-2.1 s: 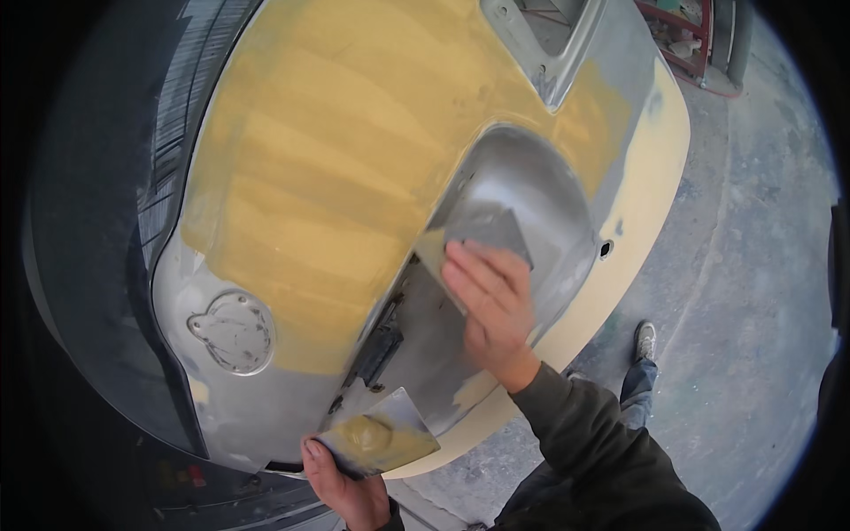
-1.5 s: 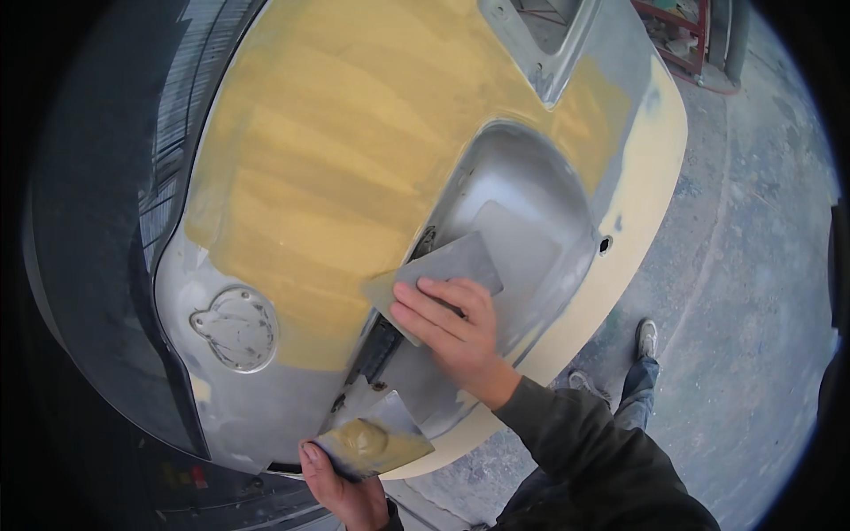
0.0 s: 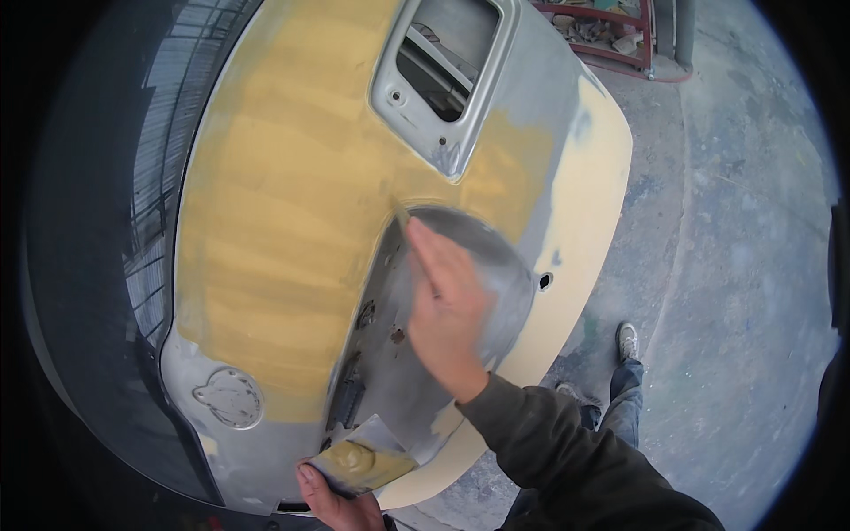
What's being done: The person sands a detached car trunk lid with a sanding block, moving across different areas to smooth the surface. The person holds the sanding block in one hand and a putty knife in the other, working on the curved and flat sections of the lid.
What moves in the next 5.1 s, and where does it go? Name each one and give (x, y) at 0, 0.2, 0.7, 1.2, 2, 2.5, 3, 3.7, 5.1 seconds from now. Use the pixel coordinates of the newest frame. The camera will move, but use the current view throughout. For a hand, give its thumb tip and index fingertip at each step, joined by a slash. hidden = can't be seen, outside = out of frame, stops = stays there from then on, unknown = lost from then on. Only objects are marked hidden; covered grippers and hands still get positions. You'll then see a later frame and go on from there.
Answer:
metal putty spreader: (405, 226) (382, 282) (393, 290) (408, 255) (480, 396) (540, 453) outside outside outside
metal plate with yellow putty lump: (361, 458) (366, 455) (350, 486) (360, 528) (403, 466) (509, 504) outside outside outside
left hand: (300, 467)/(322, 459) (296, 469)/(317, 457) (290, 514)/(303, 488) outside (342, 489)/(363, 470) (487, 518)/(490, 481) outside outside outside
right hand: (422, 271)/(414, 225) (397, 306)/(387, 278) (425, 316)/(389, 286) (434, 286)/(400, 250) (449, 370)/(501, 368) (544, 429)/(538, 426) outside outside outside

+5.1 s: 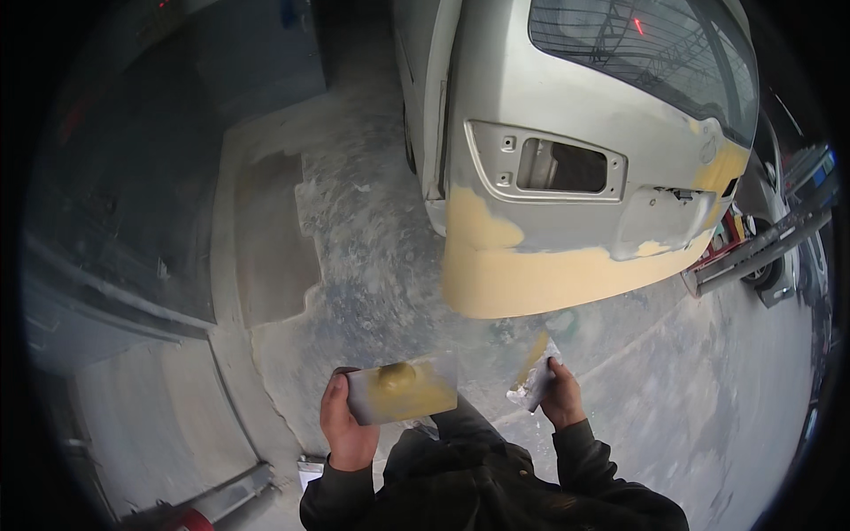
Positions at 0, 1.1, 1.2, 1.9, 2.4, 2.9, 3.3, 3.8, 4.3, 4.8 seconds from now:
metal putty spreader: (535, 373) (363, 222) (358, 223) (466, 198) (459, 197) (447, 187) (435, 183) (478, 223) (476, 220) (441, 204)
metal plate with yellow putty lump: (401, 388) (378, 186) (378, 182) (368, 138) (377, 132) (376, 126) (375, 120) (373, 132) (377, 138) (376, 126)
left hand: (331, 377)/(357, 375) (370, 140)/(378, 160) (371, 133)/(379, 153) (376, 96)/(372, 112) (386, 94)/(380, 108) (387, 90)/(380, 103) (383, 89)/(385, 100) (383, 100)/(390, 108) (388, 105)/(385, 118) (380, 103)/(388, 105)
right hand: (549, 359)/(539, 352) (328, 217)/(350, 190) (327, 219)/(347, 194) (449, 201)/(461, 187) (446, 199)/(458, 186) (431, 183)/(444, 176) (423, 174)/(433, 169) (462, 219)/(471, 207) (461, 218)/(468, 205) (428, 195)/(440, 189)

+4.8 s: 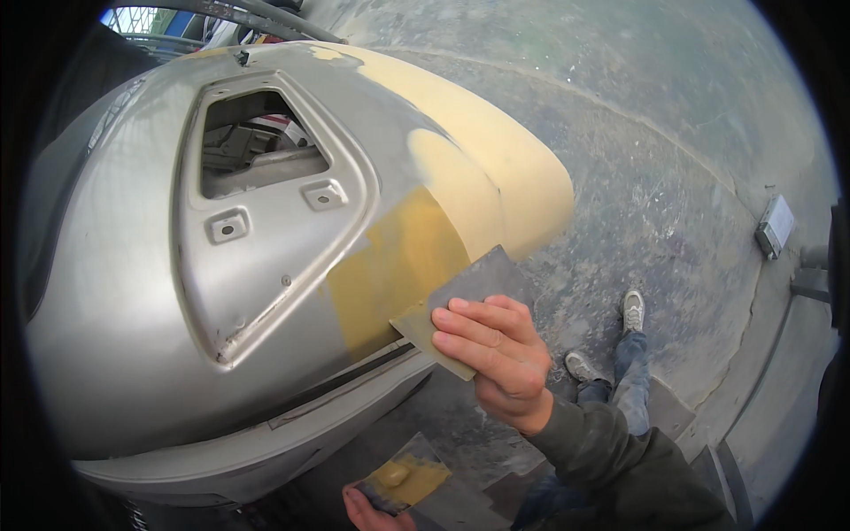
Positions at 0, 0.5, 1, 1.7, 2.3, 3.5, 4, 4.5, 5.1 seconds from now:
metal putty spreader: (465, 309) (478, 439) (477, 213) (417, 272) (439, 198) (477, 305) (485, 309) (568, 361) (480, 162)
metal plate with yellow putty lump: (402, 475) (445, 473) (377, 480) (384, 487) (391, 489) (388, 489) (392, 485) (474, 378) (455, 419)
left hand: (365, 490)/(363, 475) (376, 479)/(391, 472) (297, 497)/(325, 490) (314, 501)/(343, 490) (318, 497)/(351, 491) (326, 499)/(351, 488) (330, 497)/(355, 485) (405, 402)/(428, 388) (387, 443)/(410, 438)
right hand: (463, 345)/(437, 331) (504, 438)/(482, 427) (500, 256)/(452, 240) (427, 324)/(386, 306) (477, 211)/(438, 196) (459, 340)/(445, 327) (477, 337)/(463, 324) (561, 405)/(533, 404) (506, 185)/(473, 172)

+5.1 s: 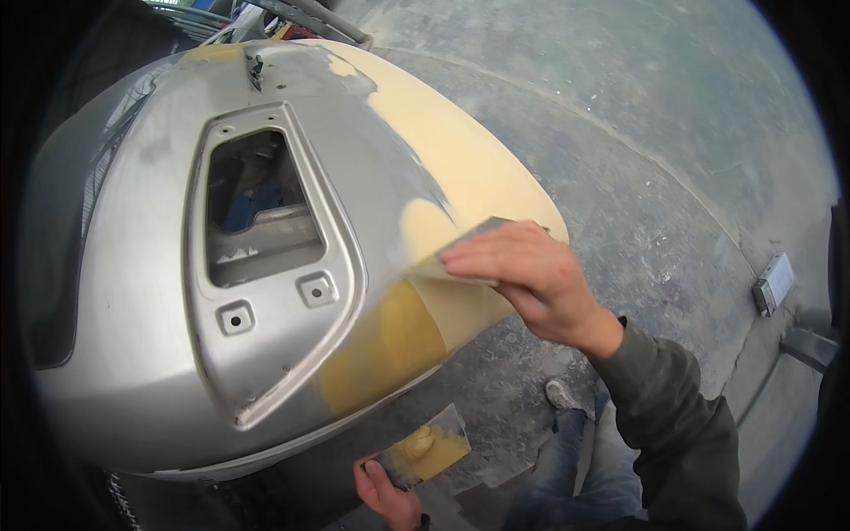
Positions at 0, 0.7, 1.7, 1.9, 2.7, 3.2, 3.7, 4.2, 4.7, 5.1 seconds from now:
metal putty spreader: (465, 252) (391, 198) (466, 331) (465, 351) (474, 446) (435, 177) (483, 252) (488, 329) (475, 348) (473, 361)
metal plate with yellow putty lump: (422, 449) (427, 449) (407, 457) (400, 457) (438, 452) (450, 470) (444, 469) (415, 471) (402, 478) (390, 481)
left hand: (362, 462)/(383, 459) (370, 462)/(392, 462) (354, 465)/(375, 462) (348, 465)/(368, 462) (396, 441)/(404, 441) (388, 471)/(407, 468) (382, 469)/(401, 467) (363, 468)/(381, 465) (351, 475)/(371, 474) (336, 482)/(358, 480)
right hand: (487, 275)/(456, 265) (423, 206)/(392, 199) (463, 363)/(439, 357) (460, 381)/(438, 371) (505, 455)/(481, 443) (453, 188)/(430, 177) (492, 282)/(462, 272) (481, 358)/(466, 350) (464, 375)/(450, 366) (462, 386)/(453, 376)

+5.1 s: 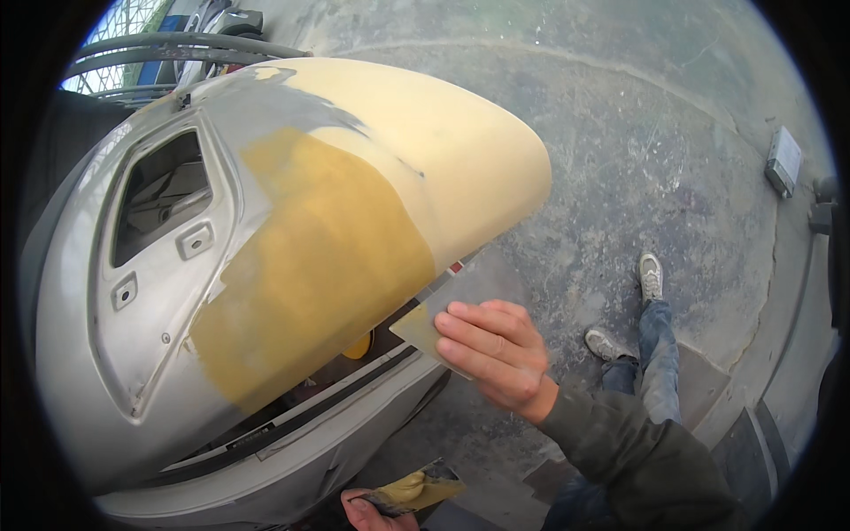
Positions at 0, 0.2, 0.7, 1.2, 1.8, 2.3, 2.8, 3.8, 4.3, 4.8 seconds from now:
metal putty spreader: (460, 311) (448, 293) (446, 304) (468, 311) (611, 327) (627, 264) (324, 124) (407, 159) (463, 267) (495, 353)
metal plate with yellow putty lump: (414, 490) (408, 491) (406, 494) (410, 489) (499, 366) (495, 348) (513, 434) (483, 452) (469, 466) (455, 479)
left hand: (348, 501)/(377, 494) (344, 503)/(373, 494) (341, 503)/(372, 495) (346, 497)/(374, 491) (415, 401)/(442, 383) (423, 413)/(444, 391) (447, 474)/(472, 460) (422, 475)/(445, 466) (411, 487)/(434, 480) (393, 497)/(415, 490)
right hand: (456, 348)/(435, 336) (430, 339)/(410, 327) (436, 343)/(416, 330) (484, 315)/(464, 299) (615, 403)/(573, 403) (654, 311)/(611, 301) (351, 127)/(320, 125) (440, 190)/(385, 186) (468, 307)/(442, 301) (509, 361)/(486, 346)

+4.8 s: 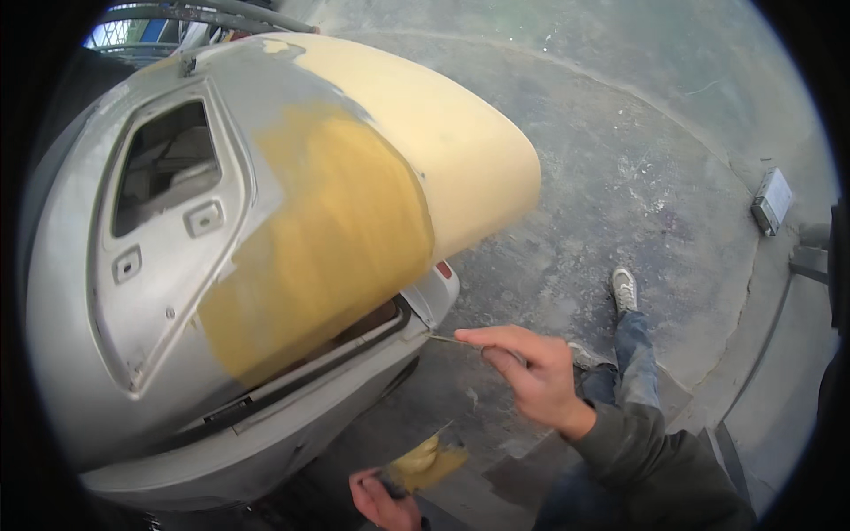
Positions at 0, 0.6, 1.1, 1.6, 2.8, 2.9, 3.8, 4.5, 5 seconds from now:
metal putty spreader: (471, 345) (570, 309) (441, 71) (348, 86) (567, 153) (586, 166) (387, 133) (541, 146) (441, 75)
metal plate with yellow putty lump: (422, 462) (414, 454) (516, 406) (587, 369) (592, 266) (592, 256) (566, 302) (545, 257) (563, 329)
left hand: (363, 475)/(383, 470) (335, 463)/(365, 457) (432, 424)/(466, 426) (534, 411)/(551, 400) (589, 331)/(582, 316) (589, 321)/(582, 307) (565, 361)/(555, 349) (544, 320)/(527, 299) (565, 390)/(544, 383)
right hand: (484, 354)/(464, 338) (577, 292)/(564, 292) (468, 71)/(434, 62) (374, 83)/(345, 93) (551, 128)/(535, 143) (591, 157)/(576, 175) (417, 138)/(397, 150) (544, 144)/(530, 160) (448, 78)/(421, 81)

